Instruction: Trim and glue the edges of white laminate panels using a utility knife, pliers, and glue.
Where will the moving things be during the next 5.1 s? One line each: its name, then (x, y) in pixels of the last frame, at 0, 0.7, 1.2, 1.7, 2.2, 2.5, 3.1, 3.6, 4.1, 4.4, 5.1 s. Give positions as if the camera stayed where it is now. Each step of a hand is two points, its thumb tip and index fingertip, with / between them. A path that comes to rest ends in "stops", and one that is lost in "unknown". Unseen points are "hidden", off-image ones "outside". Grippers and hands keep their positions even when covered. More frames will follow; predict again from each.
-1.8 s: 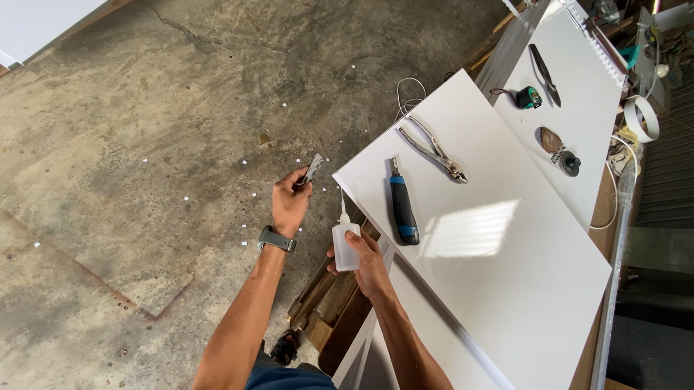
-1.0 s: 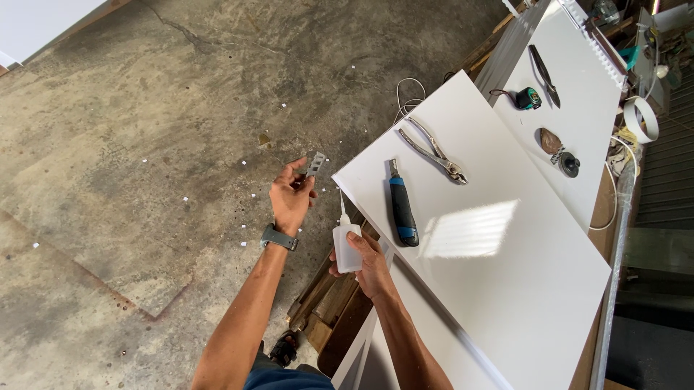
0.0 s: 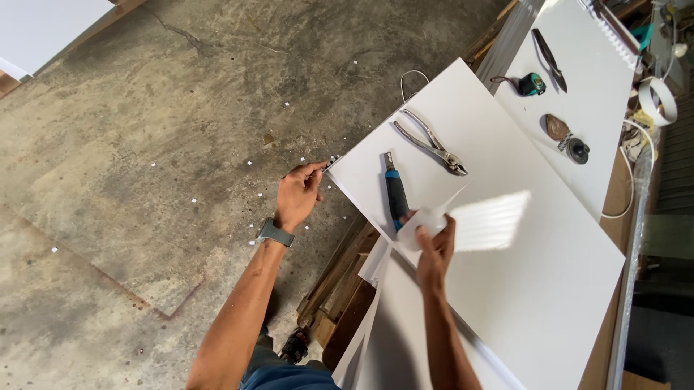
translucent glue bottle: (423, 227) (464, 203) (464, 201) (464, 199) (464, 199) (464, 195) (469, 194) (457, 190) stops
left hand: (321, 173)/(326, 162) (319, 164)/(323, 157) (326, 172)/(322, 156) (344, 172)/(327, 156) stops
right hand: (419, 229)/(433, 210) (468, 200)/(478, 189) (470, 197)/(480, 188) (472, 196)/(477, 187) (471, 198)/(477, 189) (459, 196)/(479, 194) (459, 195)/(486, 191) (451, 211)/(498, 189) (573, 322)/(610, 338) (557, 331)/(563, 330) (555, 329)/(560, 329)

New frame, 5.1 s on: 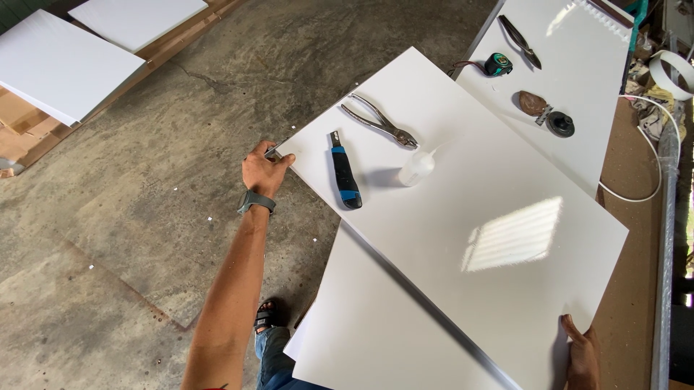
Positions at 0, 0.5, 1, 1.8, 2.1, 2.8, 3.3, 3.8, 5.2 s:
large glossy white laminate panel: (459, 216) (457, 215) (456, 216) (456, 214) (456, 217) (452, 201) stops
right hand: (562, 314)/(578, 319) (563, 315)/(576, 320) (561, 317)/(574, 321) (564, 316)/(576, 319) (563, 313)/(576, 320) (305, 195)/(296, 157) (315, 176)/(296, 146) stops

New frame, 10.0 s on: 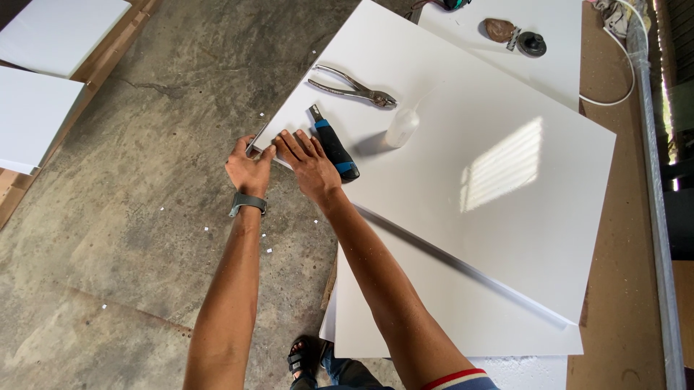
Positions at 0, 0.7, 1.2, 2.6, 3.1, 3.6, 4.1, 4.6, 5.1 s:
small flat metal blade: (254, 144) (253, 145) (252, 150) (254, 141) (250, 139) (247, 141) (241, 173) (272, 198) (286, 232)
blue and black utility knife: (334, 146) (334, 146) (334, 146) (334, 146) (334, 146) (334, 146) (334, 146) (334, 146) (312, 147)
left hand: (272, 149)/(256, 138) (272, 148)/(256, 138) (271, 150)/(258, 141) (271, 149)/(255, 139) (270, 150)/(251, 140) (266, 150)/(248, 140) (231, 180)/(233, 173) (256, 174)/(237, 148) (295, 198)/(298, 186)
right hand: (304, 167)/(277, 139) (303, 166)/(276, 139) (304, 165)/(277, 143) (303, 165)/(275, 139) (303, 169)/(275, 141) (299, 171)/(273, 140) (299, 167)/(273, 142) (287, 185)/(266, 142) (312, 172)/(323, 159)

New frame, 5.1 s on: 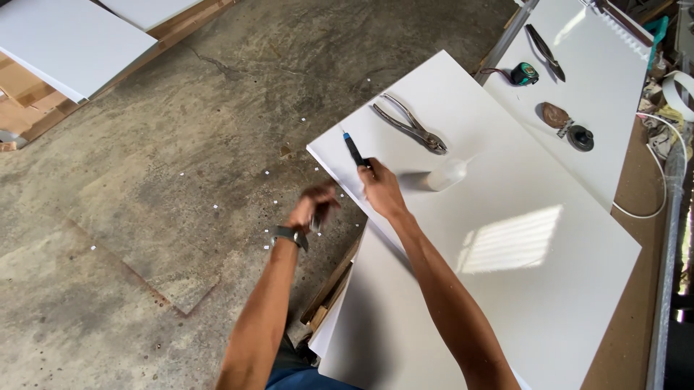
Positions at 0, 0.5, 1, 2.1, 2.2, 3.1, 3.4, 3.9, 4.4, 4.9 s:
small flat metal blade: (314, 220) (369, 250) (363, 246) hidden hidden (357, 243) stops
blue and black utility knife: (356, 153) (328, 164) (321, 153) (316, 152) (316, 152) (316, 152) (319, 151) (318, 151) (318, 150) (314, 144)
large glossy white laminate panel: (480, 221) (472, 221) (467, 218) (461, 217) (461, 217) (459, 216) (462, 213) (462, 212) (461, 216) (463, 209)
left hand: (334, 191)/(338, 182) (377, 215)/(368, 201) (371, 211)/(363, 193) (372, 207)/(362, 205) (371, 205)/(358, 206) (372, 206)/(363, 205) (376, 205)/(366, 206) (371, 202)/(364, 201) (373, 204)/(362, 203) (367, 201)/(361, 201)
right hand: (359, 173)/(370, 165) (331, 183)/(337, 174) (326, 175)/(332, 152) (321, 180)/(323, 150) (323, 181)/(322, 150) (316, 173)/(323, 142) (320, 171)/(325, 139) (320, 175)/(322, 143) (321, 179)/(320, 144) (317, 184)/(314, 141)

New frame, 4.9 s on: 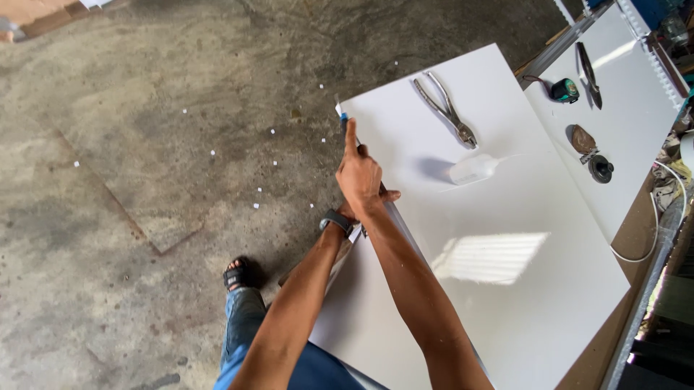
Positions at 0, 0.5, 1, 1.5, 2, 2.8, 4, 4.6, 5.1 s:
small flat metal blade: (364, 232) hidden hidden hidden (352, 209) (346, 182) (351, 171) (344, 168) (343, 168)
blue and black utility knife: (345, 126) (341, 128) (342, 125) (335, 138) (358, 143) (360, 137) (362, 126) stops
large glossy white laminate panel: (481, 225) (477, 229) (481, 227) (485, 239) (500, 229) stops
left hand: (384, 196)/(377, 195) (384, 192)/(379, 190) (388, 195)/(378, 187) (392, 194)/(379, 180) (359, 171)/(355, 155) (360, 139)/(352, 116) (382, 123)/(368, 143) stops
right hand: (344, 167)/(354, 123) (345, 166)/(353, 123) (345, 161)/(356, 119) (338, 161)/(353, 126) (363, 170)/(377, 139) (368, 175)/(381, 134) (367, 163)/(390, 130) (362, 164)/(386, 128) (360, 167)/(386, 130)

